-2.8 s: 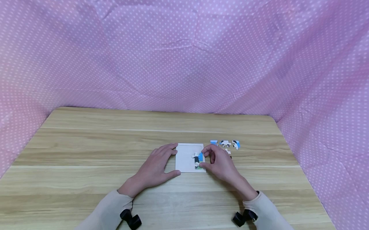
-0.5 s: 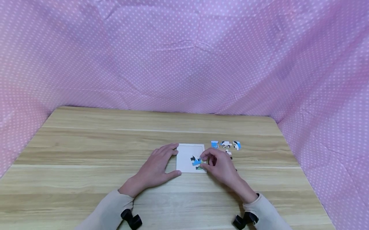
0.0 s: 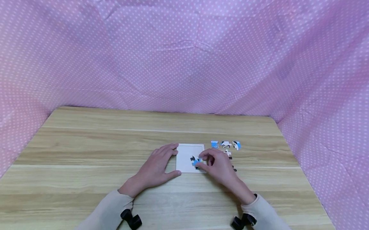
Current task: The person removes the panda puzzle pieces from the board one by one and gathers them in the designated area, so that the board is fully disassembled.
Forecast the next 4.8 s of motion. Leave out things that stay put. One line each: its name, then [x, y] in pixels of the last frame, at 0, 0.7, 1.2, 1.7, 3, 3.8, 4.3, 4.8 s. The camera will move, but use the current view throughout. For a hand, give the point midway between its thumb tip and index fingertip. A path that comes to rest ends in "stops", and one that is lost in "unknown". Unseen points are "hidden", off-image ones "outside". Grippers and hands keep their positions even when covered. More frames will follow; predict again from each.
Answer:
blue, black and white panda puzzle edge piece: [195, 160] [194, 161] [193, 163] [192, 164] [229, 158] [240, 158] stops
right hand: [196, 164] [194, 163] [195, 163] [194, 163] [229, 153] [241, 152] stops

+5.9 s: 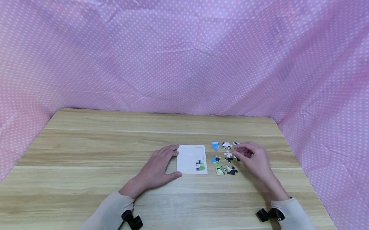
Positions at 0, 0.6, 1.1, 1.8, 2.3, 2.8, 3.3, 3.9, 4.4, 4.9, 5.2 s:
green, black and white panda puzzle corner piece: [200, 166] [200, 166] [200, 166] [200, 166] [200, 166] [200, 166] [200, 167] [204, 166] [216, 166] [229, 168] [236, 169]
right hand: [234, 152] [216, 161] [207, 165] [199, 165] [199, 167] [199, 166] [200, 165] [204, 163] [216, 163] [230, 164] [237, 165]

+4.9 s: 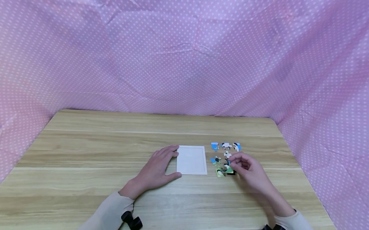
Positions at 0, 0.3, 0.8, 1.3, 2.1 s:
green, black and white panda puzzle corner piece: [228, 169] [236, 170] [244, 171] [243, 172] hidden
right hand: [229, 165] [237, 166] [244, 167] [243, 168] unknown

